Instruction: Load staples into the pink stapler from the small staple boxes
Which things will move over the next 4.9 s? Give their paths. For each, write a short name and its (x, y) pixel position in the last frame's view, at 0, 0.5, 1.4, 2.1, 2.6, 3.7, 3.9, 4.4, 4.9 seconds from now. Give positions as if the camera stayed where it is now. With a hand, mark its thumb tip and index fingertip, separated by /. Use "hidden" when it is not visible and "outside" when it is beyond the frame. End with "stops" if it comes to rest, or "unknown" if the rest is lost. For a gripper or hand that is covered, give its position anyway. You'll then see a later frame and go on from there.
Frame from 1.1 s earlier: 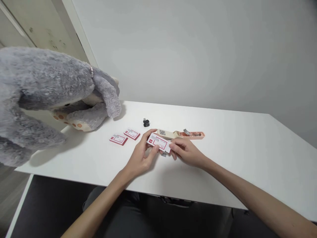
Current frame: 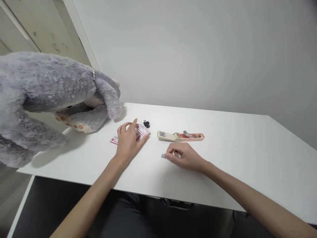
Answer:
pink stapler: (180, 137) (180, 137) (175, 134) (173, 133) (174, 132) (174, 137) (175, 138) (174, 140) (179, 132)
silver strip of staples: (163, 156) (163, 156) (189, 121) hidden hidden hidden hidden hidden hidden
left hand: (149, 136)/(140, 120) (152, 134)/(153, 126) (163, 138)/(162, 133) (160, 137)/(160, 133) (160, 137)/(159, 132) (169, 149)/(167, 136) (170, 151)/(168, 134) (170, 149)/(167, 134) (155, 133)/(151, 124)
right hand: (165, 155)/(168, 159) (165, 156)/(164, 156) (189, 122)/(188, 121) (183, 129)/(180, 130) (191, 121)/(187, 121) (177, 136)/(172, 128) (174, 140)/(170, 130) (171, 144)/(167, 133) (177, 133)/(178, 120)

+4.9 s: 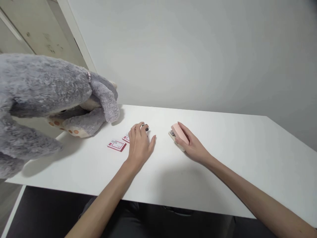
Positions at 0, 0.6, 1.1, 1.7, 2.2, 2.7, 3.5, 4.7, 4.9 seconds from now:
pink stapler: (179, 136) (180, 137) (180, 137) (180, 137) (180, 138) (178, 139) (175, 142) stops
red and white staple box: (141, 135) (144, 136) (145, 136) (146, 136) (161, 141) (166, 147) (167, 149) (168, 155) (168, 155)
red and white staple box: (126, 138) hidden hidden hidden (155, 145) (160, 150) (159, 150) (166, 147) (167, 147)
left hand: (154, 136)/(150, 127) (149, 136)/(140, 126) (149, 136)/(141, 127) (150, 136)/(142, 127) (167, 147)/(161, 132) (172, 160)/(169, 139) (172, 161)/(167, 136) (163, 145)/(163, 134) (164, 145)/(163, 134)
right hand: (177, 137)/(178, 123) (185, 128)/(183, 131) (184, 128)/(182, 132) (184, 128)/(182, 135) (183, 129)/(182, 136) (181, 129)/(182, 139) (176, 135)/(178, 143) stops

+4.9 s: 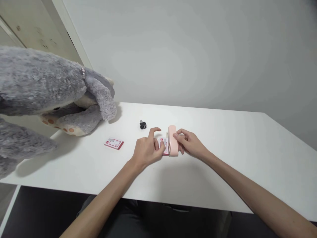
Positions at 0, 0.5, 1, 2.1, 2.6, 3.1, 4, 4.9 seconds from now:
pink stapler: (173, 141) (173, 141) (173, 140) (173, 140) (173, 141) (172, 143) (175, 141) (213, 136)
red and white staple box: (165, 153) (164, 153) (164, 153) (164, 153) (164, 153) (164, 153) (168, 151) (205, 146)
red and white staple box: (164, 145) (165, 149) (165, 149) (165, 149) (165, 149) (165, 149) (167, 150) (205, 143)
red and white staple box: (114, 143) (115, 143) (156, 145) (164, 144) (164, 144) (164, 144) (168, 142) (206, 138)
small black clip: (143, 125) (143, 125) (143, 125) (159, 132) (163, 134) (163, 134) (163, 135) (196, 132)
left hand: (161, 143)/(161, 132) (124, 144)/(112, 135) (155, 155)/(150, 134) (148, 139)/(161, 129) (151, 139)/(158, 125) (139, 136)/(145, 128) (122, 135)/(125, 126) (120, 133)/(124, 126)
right hand: (173, 134)/(176, 141) (173, 134)/(176, 141) (173, 134)/(176, 141) (173, 133)/(176, 141) (173, 133)/(175, 141) (177, 138)/(173, 142) (139, 136)/(150, 128) (174, 133)/(180, 125)

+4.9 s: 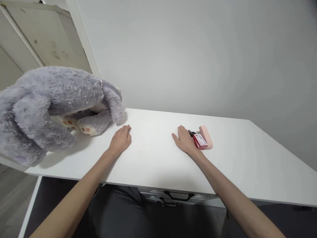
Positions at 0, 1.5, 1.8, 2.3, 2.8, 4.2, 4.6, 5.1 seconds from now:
pink stapler: (206, 137) (221, 136) stops
red and white staple box: (200, 146) (214, 143) stops
red and white staple box: (200, 143) (214, 141) stops
red and white staple box: (201, 139) (214, 138) stops
small black clip: (192, 134) (207, 131) stops
left hand: (128, 134)/(131, 128) (130, 132)/(131, 127) (130, 132)/(132, 127) (131, 134)/(133, 129) (140, 142)/(139, 133) (151, 151)/(151, 143) stops
right hand: (173, 135)/(178, 128) (188, 129)/(186, 125) (184, 132)/(181, 128) (176, 138)/(174, 131) stops

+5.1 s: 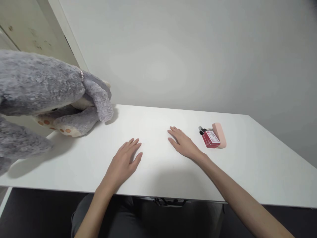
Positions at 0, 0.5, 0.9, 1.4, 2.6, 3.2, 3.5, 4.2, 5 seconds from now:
pink stapler: (220, 135) (220, 135) (220, 135) (220, 135) (220, 135) (220, 135) (220, 135) (220, 135) (212, 132)
red and white staple box: (211, 141) (211, 141) (211, 141) (211, 141) (211, 141) (211, 141) (211, 141) (211, 141) (205, 139)
right hand: (169, 138)/(167, 132) (169, 139)/(167, 132) (169, 138)/(167, 132) (169, 139)/(167, 132) (169, 139)/(167, 132) (169, 139)/(167, 132) (169, 139)/(167, 133) (215, 146)/(216, 132) (215, 135)/(209, 134)

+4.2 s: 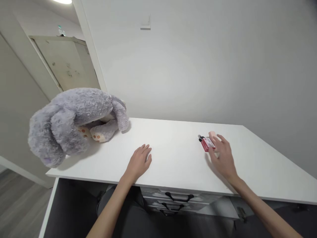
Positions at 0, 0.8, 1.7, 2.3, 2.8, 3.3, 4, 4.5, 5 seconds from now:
pink stapler: (213, 137) (210, 138) (188, 137) (177, 140) stops
red and white staple box: (207, 147) (205, 147) (184, 147) (171, 148) (171, 148) (172, 146) (143, 141) (151, 136) (151, 136)
red and white staple box: (207, 145) (205, 144) (184, 144) (171, 146) (171, 146) (171, 145) (142, 140) (146, 138) (146, 137)
red and white staple box: (209, 142) (206, 142) (185, 141) (171, 142) (171, 142) (171, 141) (141, 137) (140, 140) (139, 140)
small black clip: (201, 138) (200, 138) (180, 136) (168, 137) stops
left hand: (150, 156)/(152, 149) (150, 155)/(152, 149) (150, 156)/(152, 149) (150, 156)/(153, 149) (158, 155)/(158, 147) (172, 151)/(166, 135) (143, 144)/(136, 137) (142, 145)/(136, 137) (145, 148)/(150, 137)
right hand: (210, 147)/(211, 136) (213, 140)/(209, 141) (190, 138)/(187, 139) (182, 135)/(178, 134) (184, 131)/(182, 130) stops

